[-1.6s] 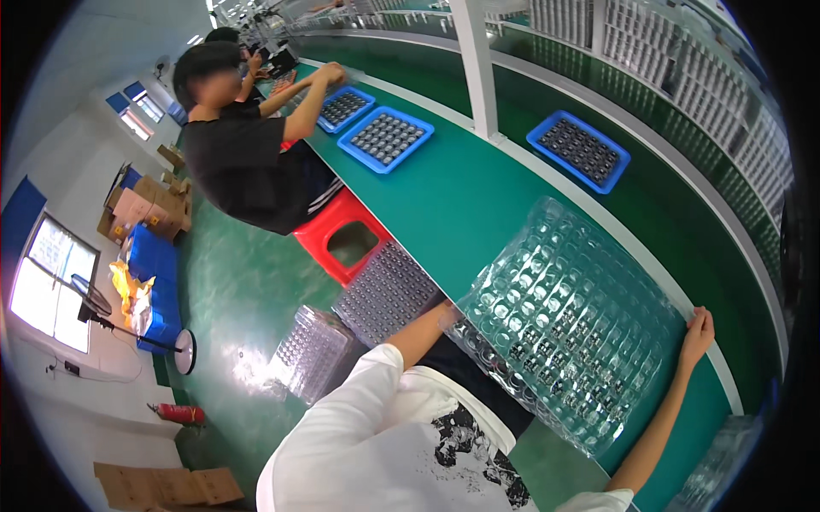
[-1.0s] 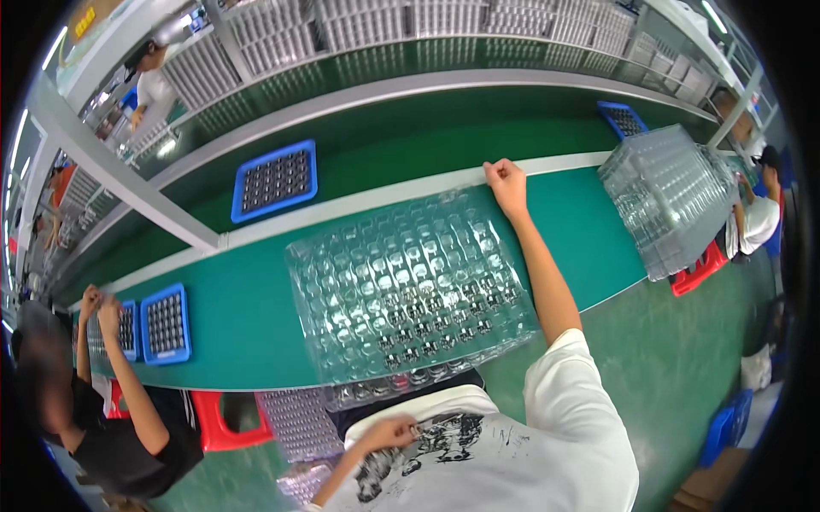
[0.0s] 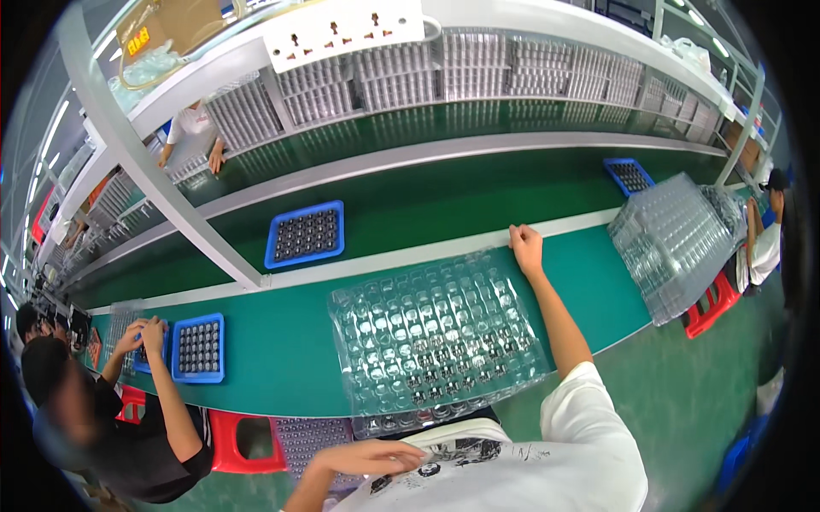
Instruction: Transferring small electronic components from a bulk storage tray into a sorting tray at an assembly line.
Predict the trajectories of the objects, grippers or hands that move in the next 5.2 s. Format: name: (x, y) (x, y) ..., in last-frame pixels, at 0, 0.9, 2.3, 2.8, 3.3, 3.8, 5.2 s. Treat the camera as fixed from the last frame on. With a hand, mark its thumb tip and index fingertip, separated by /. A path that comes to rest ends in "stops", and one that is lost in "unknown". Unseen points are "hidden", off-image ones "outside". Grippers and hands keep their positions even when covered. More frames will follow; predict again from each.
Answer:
left hand: (397, 460)/(414, 447) (326, 271)/(327, 263) (321, 281)/(321, 268) (324, 286)/(324, 271) (332, 277)/(331, 262) (326, 279)/(327, 265) (320, 277)/(320, 268)
right hand: (510, 225)/(512, 241) (499, 234)/(500, 231) (509, 245)/(501, 235) (511, 247)/(503, 237) (522, 242)/(512, 229) (516, 242)/(507, 229) (512, 236)/(511, 230)

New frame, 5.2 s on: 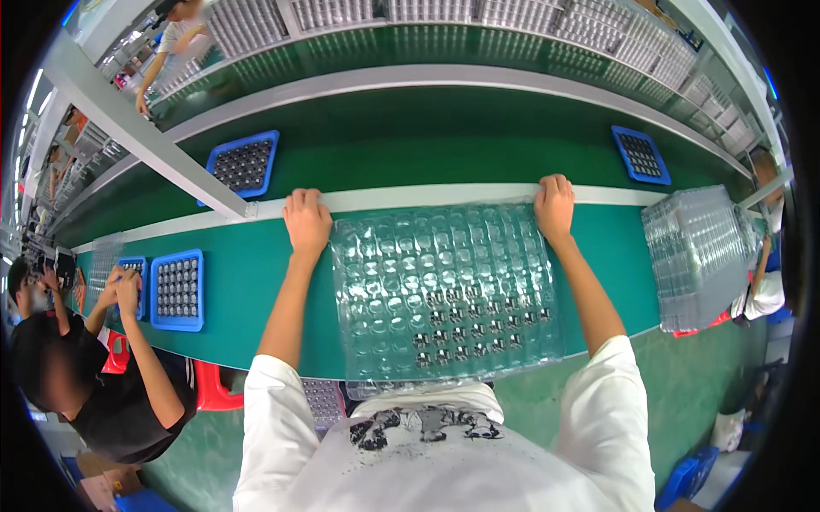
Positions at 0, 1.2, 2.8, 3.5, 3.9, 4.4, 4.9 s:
left hand: (318, 206)/(319, 195) (322, 176)/(328, 172) unknown

